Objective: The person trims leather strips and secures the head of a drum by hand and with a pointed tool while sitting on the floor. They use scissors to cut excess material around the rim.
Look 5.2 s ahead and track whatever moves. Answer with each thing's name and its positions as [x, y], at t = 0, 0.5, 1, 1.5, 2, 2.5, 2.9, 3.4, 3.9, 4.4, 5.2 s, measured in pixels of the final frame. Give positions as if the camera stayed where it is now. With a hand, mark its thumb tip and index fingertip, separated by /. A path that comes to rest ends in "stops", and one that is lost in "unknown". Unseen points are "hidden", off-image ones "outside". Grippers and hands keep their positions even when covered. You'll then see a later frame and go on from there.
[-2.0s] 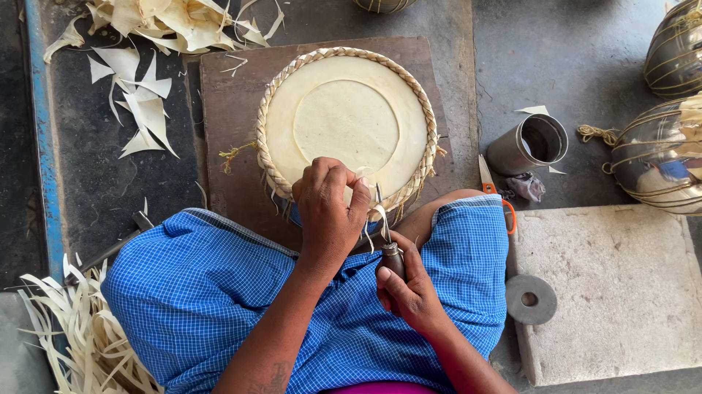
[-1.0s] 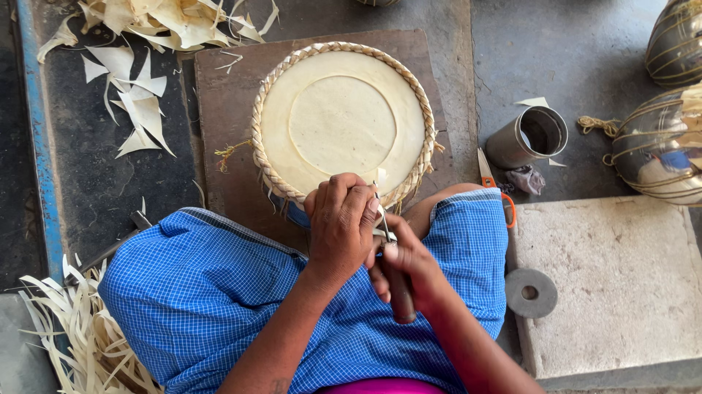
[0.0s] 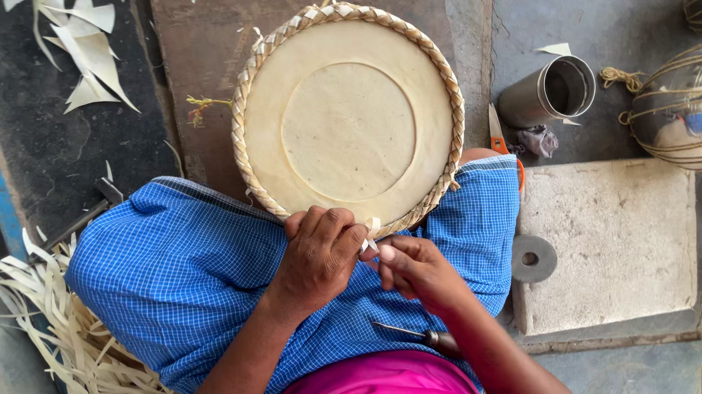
steel drum with braided hide head: [348, 123] [349, 123] [342, 121] [336, 115] [333, 125] [328, 119] [320, 117] [325, 114] [338, 122] [331, 153] [328, 142]
wooden-handled awl: [433, 339] [433, 339] [433, 339] [429, 357] [437, 204] [430, 186] [427, 180] [407, 174] [406, 183] [386, 221] [396, 249]
long cream leather strip: [371, 235] [405, 254] [393, 258] [401, 190] outside outside outside outside hidden hidden [451, 272]
left hand: [360, 244]/[365, 230] [355, 236]/[362, 224] [353, 232]/[360, 228] [357, 129]/[344, 111] [362, 65]/[340, 84] [404, 132]/[351, 83] [406, 134]/[346, 86] [403, 132]/[359, 110] [397, 114]/[380, 110] [367, 146]/[375, 139] [364, 159]/[359, 145]
right hand: [382, 248]/[367, 259] [445, 279]/[433, 292] [444, 271]/[430, 289] [435, 361]/[430, 349] [443, 241]/[452, 189] [432, 220]/[445, 166] [429, 216]/[440, 166] [414, 194]/[415, 155] [393, 228]/[420, 167] [372, 261]/[389, 211] [497, 305]/[491, 297]

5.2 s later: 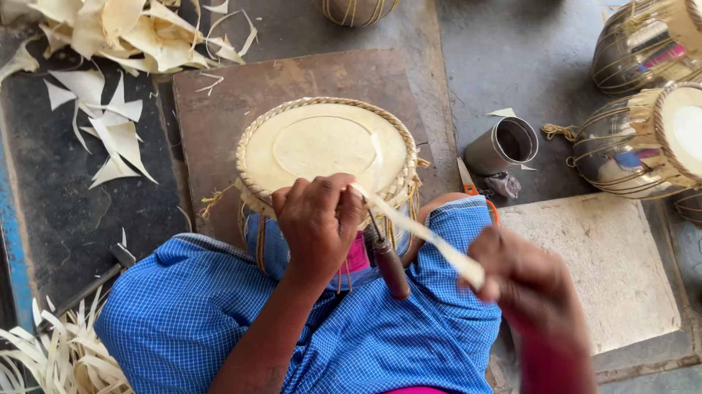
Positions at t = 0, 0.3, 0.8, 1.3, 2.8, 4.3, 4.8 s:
wooden-handled awl: [383, 250] [383, 250] [383, 250] [383, 248] [386, 254] [402, 338] [402, 338]
long cream leather strip: [417, 228] [361, 156] [371, 221] [329, 171] [326, 150] [389, 231] [381, 245]
left hand: [355, 188]/[351, 177] [366, 201]/[355, 185] [368, 211]/[372, 194] [350, 198]/[340, 196] [375, 210]/[355, 193] [359, 211]/[354, 194] [359, 209]/[368, 203]
right hand: [470, 285]/[466, 281] [383, 194]/[384, 182] [374, 214]/[392, 197] [376, 285]/[393, 248] [371, 284]/[375, 243] [402, 257]/[422, 261] [380, 275]/[397, 279]

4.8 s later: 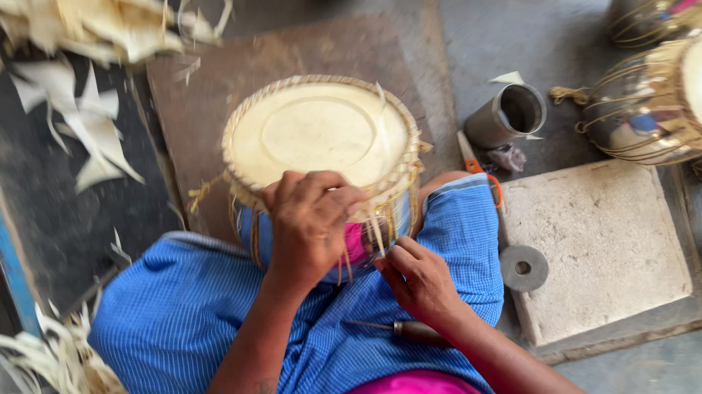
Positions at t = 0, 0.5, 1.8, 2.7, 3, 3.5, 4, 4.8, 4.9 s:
steel drum with braided hide head: [322, 164] [321, 177] [316, 165] [310, 165] [311, 163] [306, 166] [304, 165] [302, 165] [309, 167]
wooden-handled awl: [404, 329] [418, 342] [412, 212] [403, 204] [402, 202] [400, 198] [383, 209] [365, 209] [370, 223]
long cream leather strip: [378, 235] [377, 313] stops
left hand: [351, 203]/[360, 197] [356, 182]/[342, 158] [376, 170]/[336, 138] [378, 167]/[333, 139] [374, 165]/[331, 142] [364, 156]/[323, 137] [353, 148]/[322, 134] [350, 183]/[328, 165] [352, 187]/[337, 172]
right hand: [380, 265]/[397, 268] [436, 366]/[418, 337] [419, 247]/[416, 202] [408, 238]/[411, 196] [409, 234]/[409, 190] [412, 236]/[410, 195] [391, 237]/[387, 194] [365, 242]/[367, 198] [366, 254]/[370, 210]

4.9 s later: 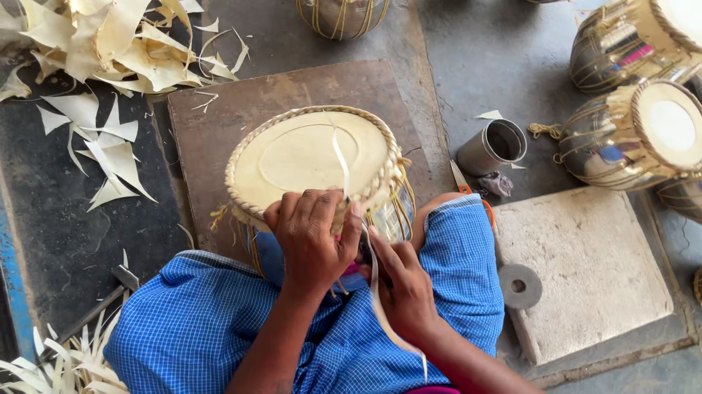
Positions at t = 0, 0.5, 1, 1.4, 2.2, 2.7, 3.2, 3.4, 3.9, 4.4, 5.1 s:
steel drum with braided hide head: [318, 186] [337, 197] [330, 197] [336, 192] [339, 189] [338, 190] [335, 189] [334, 188] [336, 186] [329, 176] [330, 185]
wooden-handled awl: [371, 241] [392, 288] [392, 288] [392, 288] [392, 288] [392, 288] [392, 288] [392, 288] [395, 250] [409, 360] [421, 375]
short cream leather strip: [341, 159] [395, 258] [382, 239] [363, 216] [342, 213] [353, 223] [368, 236] [358, 221] [357, 192] [357, 169] [387, 220]
left hand: [357, 205]/[343, 192] [376, 243]/[388, 229] [358, 223]/[349, 212] [383, 236]/[369, 215] [363, 222]/[352, 218] [375, 230]/[364, 224] [377, 232]/[367, 221] [374, 233]/[372, 221] [372, 210]/[369, 210] [352, 184]/[352, 179] [378, 234]/[379, 212]
right hand: [366, 270]/[371, 229] [394, 256]/[386, 255] [400, 254]/[383, 248] [387, 230]/[366, 206] [399, 216]/[386, 200] [380, 230]/[380, 220] [389, 229]/[398, 221] [386, 251]/[399, 241] [386, 279]/[390, 247] [411, 385]/[405, 360] [391, 232]/[399, 247]

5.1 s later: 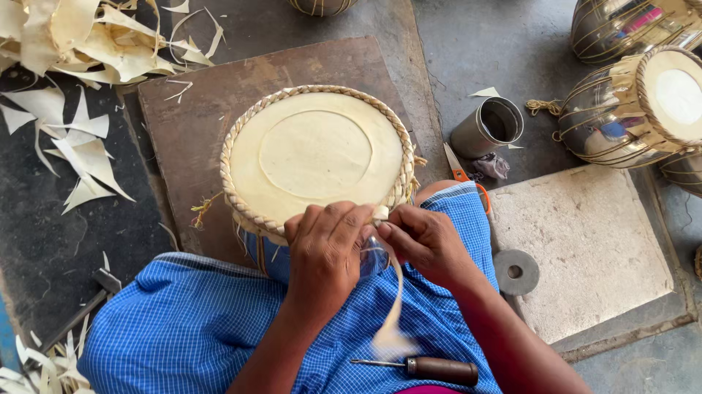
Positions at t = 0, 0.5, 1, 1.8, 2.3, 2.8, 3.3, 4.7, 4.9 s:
steel drum with braided hide head: [318, 175] [321, 170] [322, 164] [352, 154] [326, 174] [316, 169] stops
orange-handled scissors: [461, 176] [461, 176] [461, 176] [461, 176] [476, 173] [523, 229] [396, 334] [341, 303] [347, 316]
long cream leather strip: [397, 295] [397, 295] [397, 295] [397, 295] [397, 295] [397, 295] [266, 369] [258, 372] [242, 386]
short cream leather strip: [380, 214] [393, 224] [381, 255] [382, 257] hidden hidden hidden hidden hidden
left hand: [370, 229]/[371, 205] [369, 224]/[371, 199] [372, 234]/[384, 216] [351, 187]/[348, 188] [264, 220]/[282, 210] [238, 257]/[232, 246] [292, 275]/[292, 291] [282, 289]/[282, 297] [263, 290]/[266, 294]
right hand: [384, 225]/[394, 240] [427, 243]/[435, 250] [407, 242]/[404, 252] [482, 195]/[490, 193] [485, 195]/[494, 191] [520, 259]/[511, 243] [442, 359]/[408, 319] [362, 330]/[379, 305] [378, 343]/[375, 315]

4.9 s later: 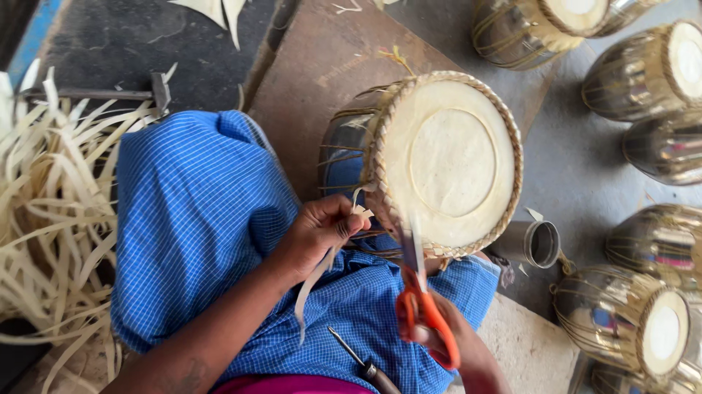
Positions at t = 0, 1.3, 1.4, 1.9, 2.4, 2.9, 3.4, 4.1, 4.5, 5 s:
orange-handled scissors: [418, 293] [460, 329] [449, 332] [428, 308] [426, 286] [416, 278] [425, 280] [426, 276] [418, 268] [415, 267]
left hand: [359, 219]/[359, 223] [347, 129]/[346, 112] [380, 173]/[369, 169] [391, 226]/[386, 219] [390, 226]/[386, 224] [388, 224]/[384, 225] [393, 221]/[389, 223] [395, 223]/[389, 228] stops
right hand: [417, 333]/[402, 308] [427, 358]/[418, 317] [413, 361]/[407, 329] [407, 341]/[415, 325] [409, 319]/[425, 301] [407, 315]/[424, 304] [418, 324]/[424, 302] [418, 310]/[430, 296] [412, 301]/[422, 290] [406, 302]/[420, 291]

